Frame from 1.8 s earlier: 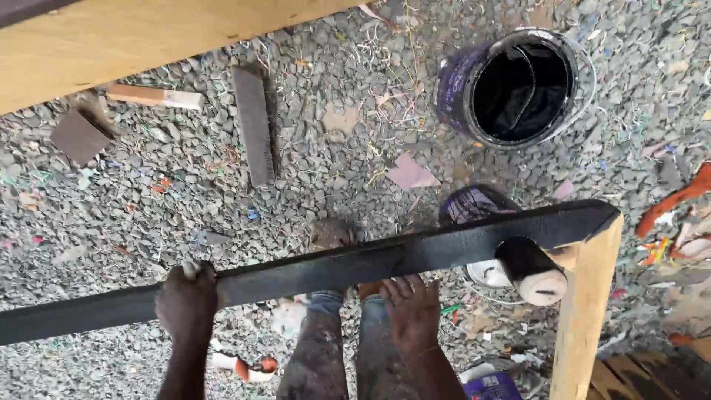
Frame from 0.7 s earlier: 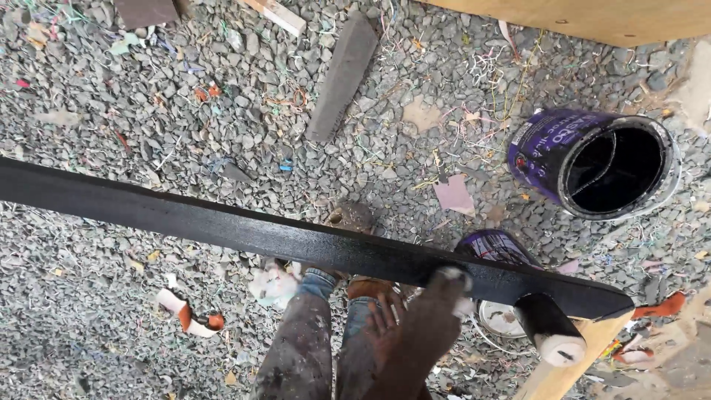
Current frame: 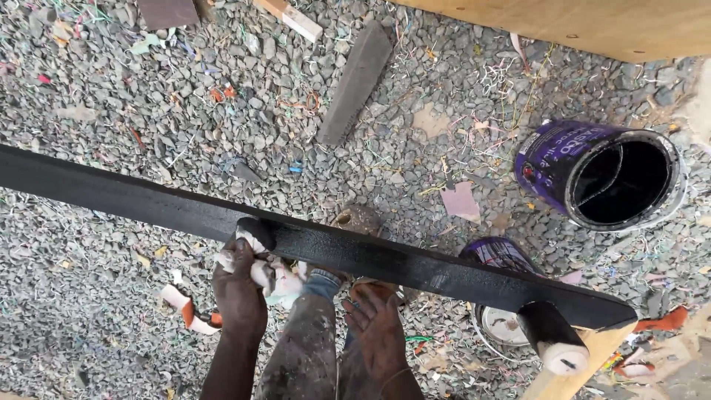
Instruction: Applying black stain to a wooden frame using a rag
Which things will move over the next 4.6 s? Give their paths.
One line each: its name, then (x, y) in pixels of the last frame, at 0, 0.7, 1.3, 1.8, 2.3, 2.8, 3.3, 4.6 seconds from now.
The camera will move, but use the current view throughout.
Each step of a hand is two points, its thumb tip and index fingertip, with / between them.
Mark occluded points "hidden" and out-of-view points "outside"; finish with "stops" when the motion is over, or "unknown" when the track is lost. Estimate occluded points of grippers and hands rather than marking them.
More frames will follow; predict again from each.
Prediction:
white rag with black stained pad: (253, 247) (384, 282) (657, 183) (609, 209) (636, 331) (622, 399) (621, 387) (524, 363)
left hand: (253, 254)/(256, 251) (383, 286)/(387, 269) (636, 204)/(657, 182) (624, 209)/(610, 204) (645, 351)/(625, 322) outside (633, 392)/(617, 374) (525, 345)/(536, 368)
right hand: (397, 293)/(360, 286) (426, 316)/(390, 308) (500, 356)/(463, 330) (504, 385)/(476, 355) (630, 395)/(595, 396) outside outside/(566, 395) (654, 385)/(662, 379)

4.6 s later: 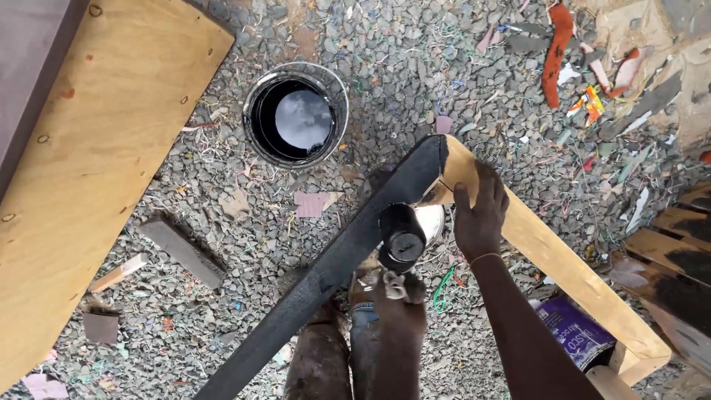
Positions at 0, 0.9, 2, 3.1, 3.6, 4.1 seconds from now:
white rag with black stained pad: (396, 278) (419, 267) (378, 175) (428, 240) (387, 230) (382, 240)
left hand: (390, 263)/(402, 274) (416, 261)/(426, 272) (402, 162)/(376, 170) (435, 252)/(435, 229) (389, 250)/(390, 247) (398, 257)/(393, 258)
right hand: (465, 188)/(480, 166) (445, 185)/(457, 165) (507, 210)/(500, 191) (453, 299)/(446, 280) (437, 297)/(432, 280) (443, 280)/(433, 270)

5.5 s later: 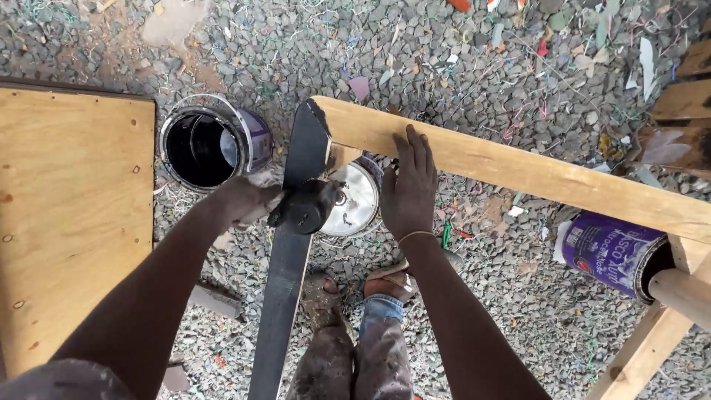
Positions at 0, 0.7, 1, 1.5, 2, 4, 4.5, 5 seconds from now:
white rag with black stained pad: (270, 196) (294, 175) (295, 206) (285, 235) (265, 250) (195, 171) (209, 154) (266, 155)
left hand: (296, 178)/(284, 189) (297, 197)/(297, 183) (302, 229)/(293, 203) (294, 255)/(297, 232) (260, 224)/(274, 243) (202, 190)/(182, 167) (208, 150)/(214, 162) (257, 159)/(279, 164)
right hand: (396, 173)/(395, 141) (372, 178)/(384, 125) (367, 174)/(387, 125) (363, 172)/(377, 130) (301, 116)/(295, 80) (289, 67)/(298, 64) (270, 56)/(293, 58) (336, 47)/(331, 58)

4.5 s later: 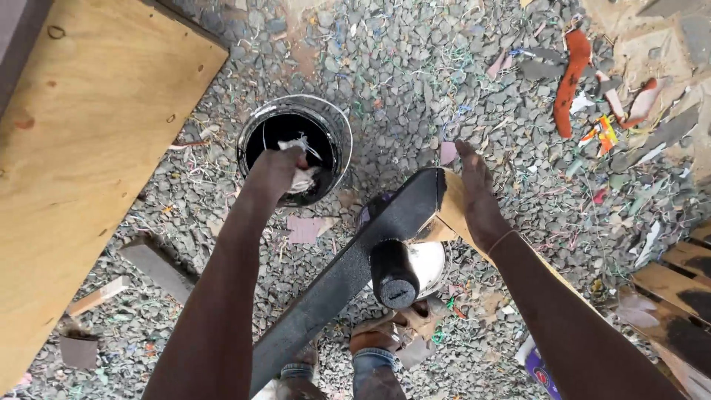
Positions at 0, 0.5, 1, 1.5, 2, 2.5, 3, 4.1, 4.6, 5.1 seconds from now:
white rag with black stained pad: (300, 167) (430, 250) (514, 255) (481, 228) (577, 306) (526, 280) (442, 237) (407, 172) (421, 166) (439, 158)
left hand: (302, 163)/(299, 176) (428, 257)/(430, 259) (518, 253)/(510, 222) (501, 245)/(497, 217) (569, 321)/(582, 297) (532, 286)/(529, 269) (464, 258)/(448, 235) (414, 162)/(405, 168) (504, 201)/(490, 201) (447, 176)/(442, 156)
right hand: (468, 141)/(459, 134) (524, 163)/(488, 150) (576, 272)/(548, 259) (637, 237)/(563, 247) (608, 230)/(545, 244) (590, 222)/(537, 235) (573, 213)/(524, 227) (614, 202)/(562, 219) (591, 174)/(536, 200) (605, 174)/(552, 197)

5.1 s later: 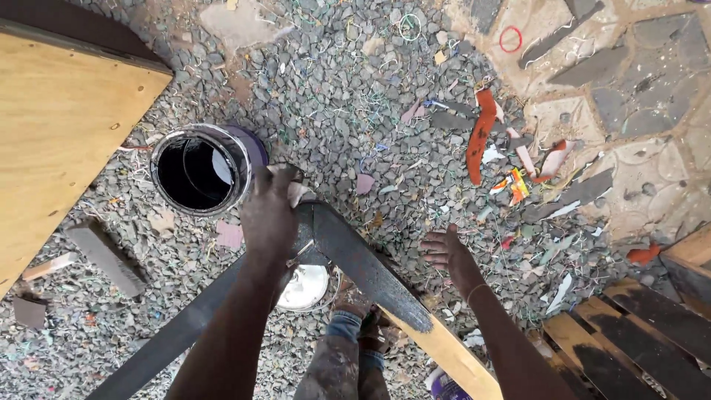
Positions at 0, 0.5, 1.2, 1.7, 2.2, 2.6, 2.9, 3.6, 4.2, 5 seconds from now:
white rag with black stained pad: (298, 193) (319, 231) (248, 181) (222, 161) (338, 199) (492, 241) (476, 241) (476, 198) (473, 215) (478, 386)
open purple can of black stain with wire handle: (204, 169) (204, 169) (201, 167) (222, 163) (348, 140) (467, 195) (464, 203) stops
left hand: (304, 209)/(300, 192) (319, 251)/(324, 234) (263, 174)/(232, 152) (217, 191)/(222, 144) (340, 229)/(354, 168) (460, 263)/(497, 221) (484, 250)/(472, 222) (473, 210)/(465, 198) (483, 220)/(460, 217) (469, 387)/(485, 379)
right hand: (450, 225)/(423, 238) (425, 227)/(402, 234) (410, 218)/(386, 229) (432, 264)/(420, 258) (458, 334)/(453, 316) (505, 375)/(496, 362) (522, 389)/(518, 382) (497, 365)/(485, 355) (495, 363)/(485, 354) (521, 386)/(502, 372)

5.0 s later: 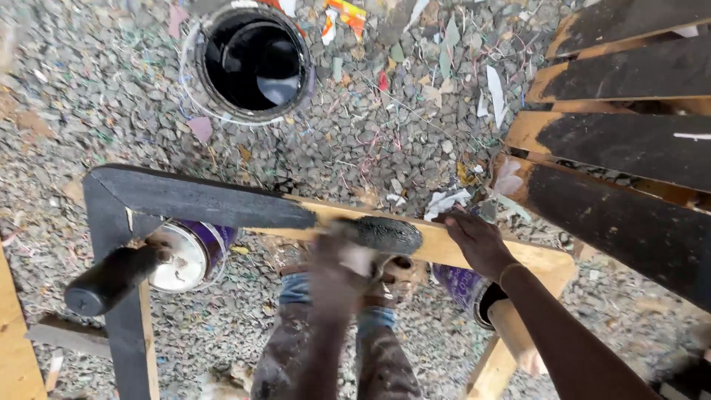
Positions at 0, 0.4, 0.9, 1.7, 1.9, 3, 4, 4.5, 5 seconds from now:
white rag with black stained pad: (353, 247) (470, 265) (340, 260) (429, 262) (255, 185) hidden (262, 70) (326, 190) (530, 262)
left hand: (347, 254)/(353, 234) (457, 271)/(457, 242) (350, 247)/(334, 233) (415, 271)/(419, 247) (266, 205)/(265, 195) (415, 210)/(403, 213) (269, 57)/(253, 73) (355, 194)/(339, 209) (529, 285)/(540, 260)
right hand: (450, 219)/(439, 220) (471, 196)/(442, 202) (459, 208)/(431, 217) (452, 206)/(422, 219) (449, 212)/(429, 214) (474, 202)/(456, 193) (468, 188)/(458, 183) (489, 194)/(470, 190) (580, 288)/(569, 273)

